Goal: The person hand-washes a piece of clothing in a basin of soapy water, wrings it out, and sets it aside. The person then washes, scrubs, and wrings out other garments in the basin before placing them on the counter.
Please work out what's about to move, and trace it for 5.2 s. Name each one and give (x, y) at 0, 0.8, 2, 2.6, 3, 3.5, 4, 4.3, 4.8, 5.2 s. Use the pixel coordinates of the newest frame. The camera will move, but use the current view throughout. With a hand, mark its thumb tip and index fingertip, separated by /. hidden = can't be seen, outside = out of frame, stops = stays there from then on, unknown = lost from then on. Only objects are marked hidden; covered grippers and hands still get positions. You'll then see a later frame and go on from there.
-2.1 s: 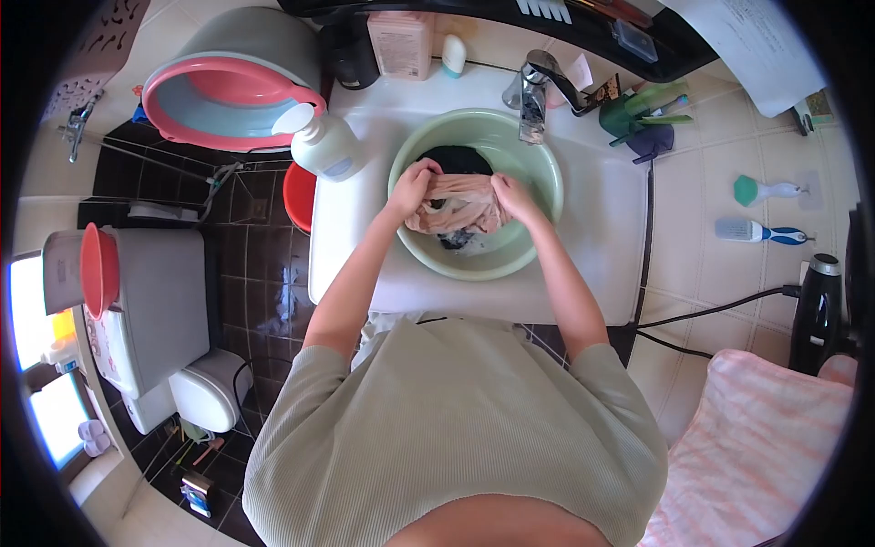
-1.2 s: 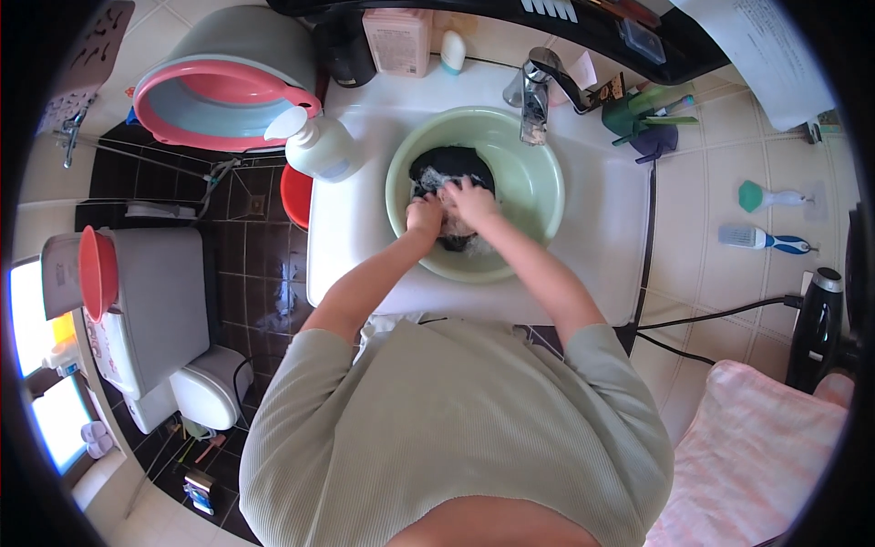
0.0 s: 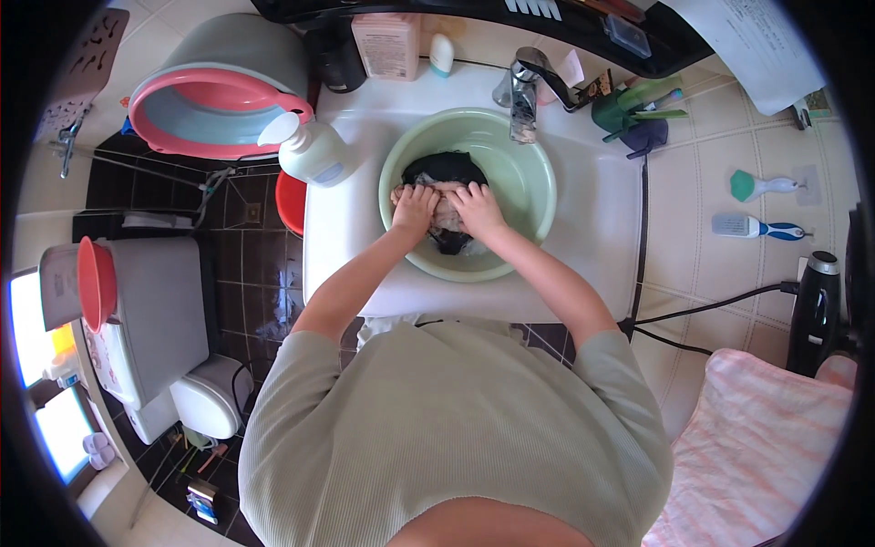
peach-pink underwear: (443, 206) (441, 198) (440, 187) (437, 213) (445, 180) (445, 199) (460, 196) (456, 179) (451, 194) (446, 192)
left hand: (428, 213)/(432, 195) (427, 153)/(447, 171) (436, 203)/(426, 191) (428, 224)/(421, 205) (433, 172)/(429, 174) (438, 159)/(447, 167) (448, 168)/(459, 177) (433, 179)/(421, 178) (429, 222)/(431, 209) (415, 198)/(405, 185)
right hand: (463, 219)/(450, 194) (451, 180)/(461, 167) (466, 180)/(476, 176) (448, 213)/(442, 191) (441, 173)/(443, 168) (442, 178)/(441, 176) (458, 163)/(455, 172) (489, 170)/(487, 164) (471, 212)/(472, 193) (489, 182)/(494, 172)

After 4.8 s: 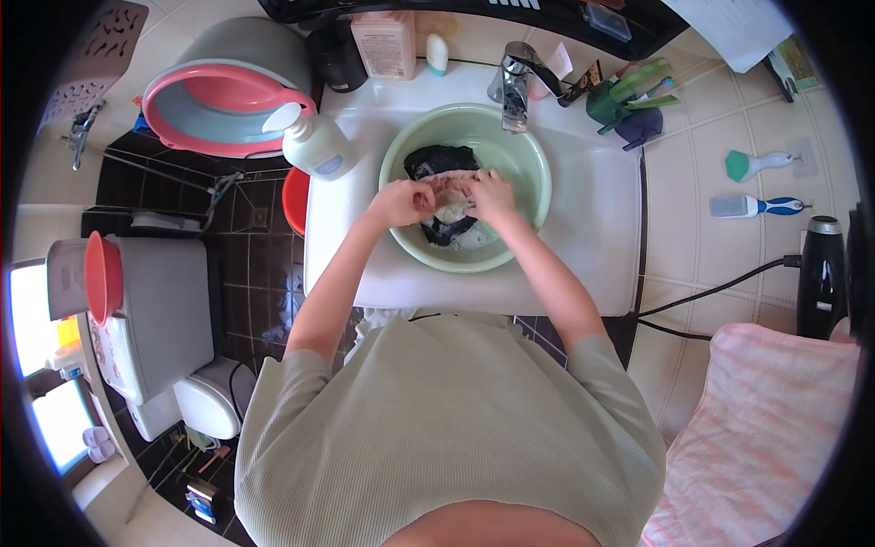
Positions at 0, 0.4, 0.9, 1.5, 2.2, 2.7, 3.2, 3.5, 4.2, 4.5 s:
peach-pink underwear: (448, 189) (442, 185) (465, 203) (462, 201) (474, 178) (460, 203) (450, 207) (460, 193) (456, 198) (457, 173)
left hand: (426, 215)/(428, 202) (411, 189)/(401, 177) (434, 215)/(422, 193) (434, 175)/(443, 174) (419, 185)/(422, 179) (405, 147)/(426, 153) (435, 218)/(432, 231) (401, 205)/(392, 205) (375, 179)/(383, 171) (368, 160)/(364, 155)
right hand: (469, 207)/(470, 189) (485, 176)/(490, 167) (490, 174)/(476, 168) (485, 173)/(482, 175) (513, 143)/(498, 145) (493, 203)/(487, 205) (488, 200)/(485, 191) (517, 215)/(520, 209) (541, 215)/(553, 210) (574, 173)/(580, 168)

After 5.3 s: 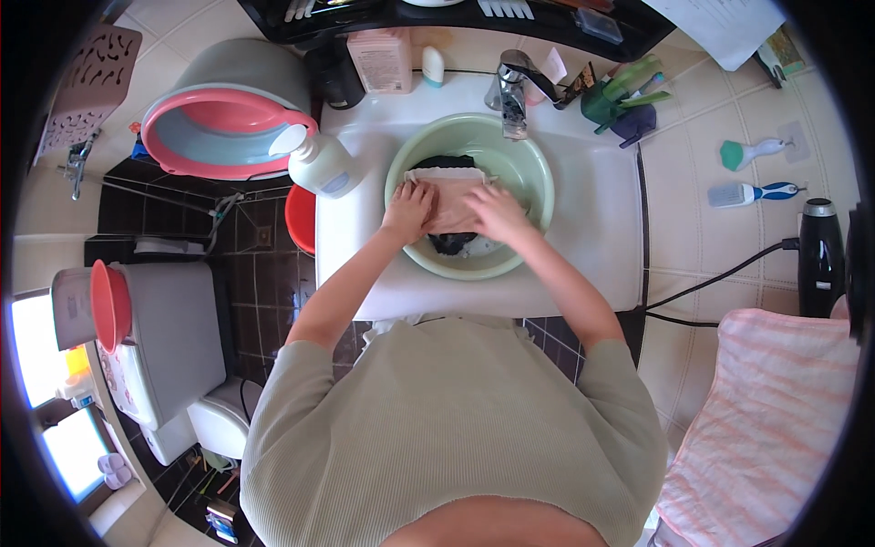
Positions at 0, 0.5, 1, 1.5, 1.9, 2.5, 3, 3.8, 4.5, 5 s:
peach-pink underwear: (450, 200) (467, 224) (457, 254) (457, 244) (469, 234) (451, 229) (461, 230) (455, 212) (473, 220) (478, 240)
black and cream garment bundle: (447, 164) (447, 164) (438, 191) (432, 200) (480, 173) (502, 183) stops
left hand: (427, 219)/(430, 193) (434, 206)/(434, 203) (439, 258)/(439, 260) (433, 248)/(431, 249) (427, 235)/(428, 233) (433, 205)/(435, 198) (437, 204)/(436, 196) (462, 173)/(467, 183) (469, 188)/(480, 199) (467, 240)/(463, 237)
right hand: (480, 220)/(473, 201) (474, 202)/(473, 204) (447, 232)/(432, 179) (446, 200)/(444, 187) (496, 176)/(487, 154) (456, 227)/(456, 205) (463, 222)/(472, 216) (458, 182)/(467, 186) (477, 187)/(478, 197) (487, 234)/(491, 227)

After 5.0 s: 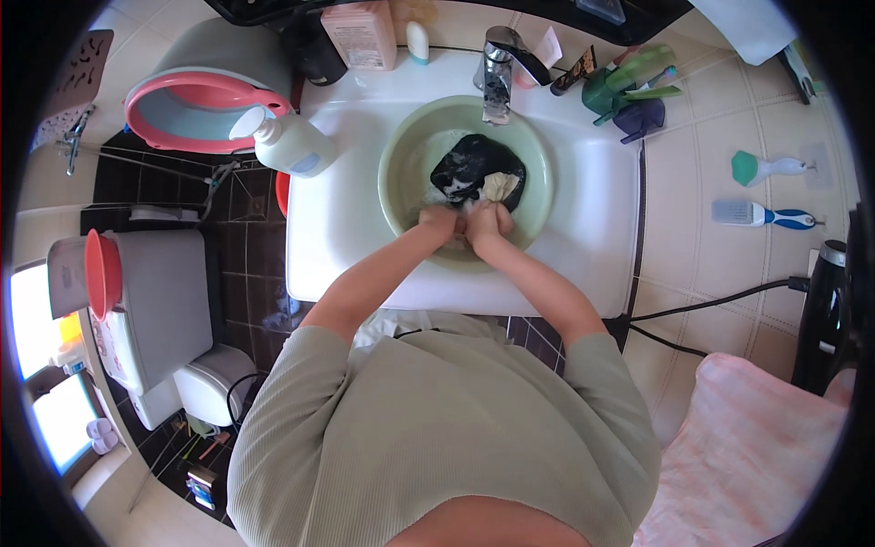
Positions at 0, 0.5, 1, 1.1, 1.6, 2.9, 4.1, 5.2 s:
peach-pink underwear: (462, 227) (473, 196) (461, 223) (471, 211) (459, 205) (460, 201) (462, 223) (468, 213)
left hand: (450, 226)/(447, 222) (456, 159)/(460, 171) (461, 167)/(469, 182) (472, 171)/(476, 191) (423, 187)/(419, 181) (459, 166)/(458, 169) (446, 225)/(436, 213) (469, 162)/(469, 175)
right hand: (472, 221)/(478, 214) (473, 180)/(483, 175) (468, 172)/(466, 180) (478, 163)/(473, 174) (479, 218)/(480, 205) (465, 183)/(472, 183) (479, 221)/(480, 212) (476, 168)/(473, 175)

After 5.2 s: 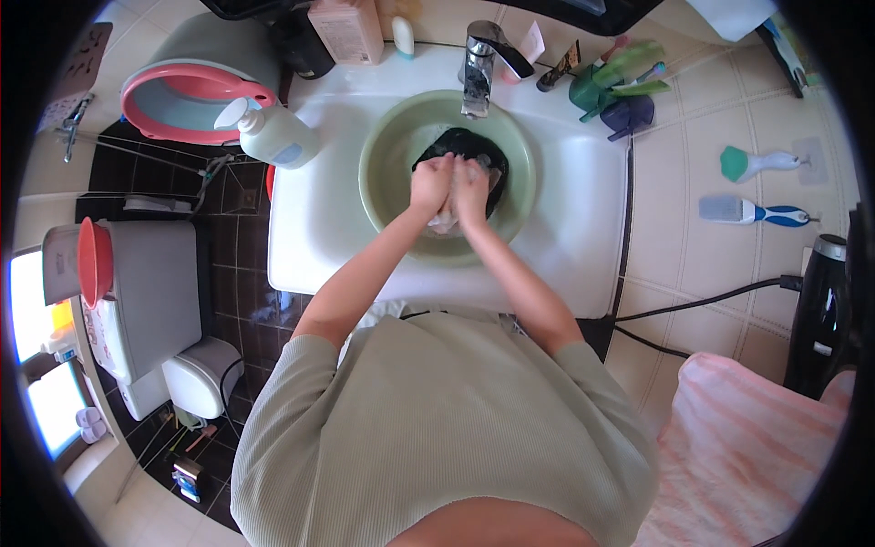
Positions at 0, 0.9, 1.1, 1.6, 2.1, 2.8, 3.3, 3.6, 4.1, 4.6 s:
peach-pink underwear: (446, 208) (442, 210) (434, 217) (436, 217) (454, 206) (445, 212) (445, 234) (442, 229) (465, 183) (441, 182)
left hand: (447, 157)/(448, 170) (422, 203)/(413, 189) (423, 219)/(428, 204) (441, 210)/(433, 214) (456, 163)/(460, 178) (455, 181)/(452, 185) (441, 242)/(440, 222) (429, 224)/(427, 205) (454, 219)/(459, 194) (427, 178)/(449, 172)
right hand: (454, 162)/(452, 170) (462, 203)/(467, 207) (460, 223)/(462, 214) (464, 208)/(468, 210) (459, 158)/(460, 167) (474, 167)/(475, 184) (458, 232)/(456, 216) (447, 230)/(451, 222) (472, 174)/(468, 163) (456, 193)/(469, 182)

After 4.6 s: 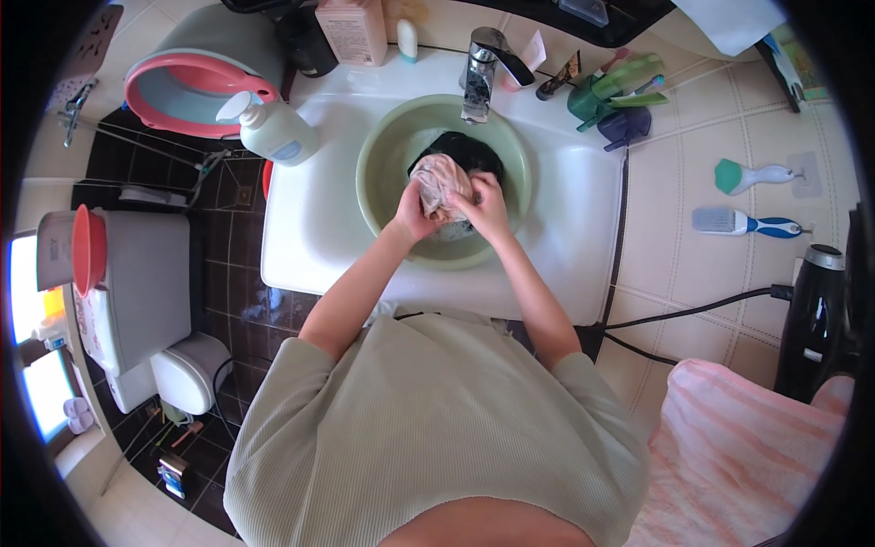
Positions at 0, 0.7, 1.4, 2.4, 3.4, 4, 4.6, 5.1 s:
peach-pink underwear: (440, 185) (444, 198) (451, 192) (440, 228) (444, 207) (454, 213) (449, 220) (448, 228)
left hand: (426, 180)/(448, 176) (422, 176)/(420, 175) (410, 154)/(411, 167) (432, 222)/(423, 211) (450, 167)/(458, 183) (447, 170)/(453, 190) (442, 213)/(429, 211) (436, 222)/(431, 219)
right hand: (454, 196)/(468, 187) (460, 196)/(466, 190) (483, 184)/(481, 178) (452, 216)/(458, 214) (460, 174)/(453, 188) (455, 170)/(449, 177) (467, 209)/(469, 205) (453, 220)/(457, 220)

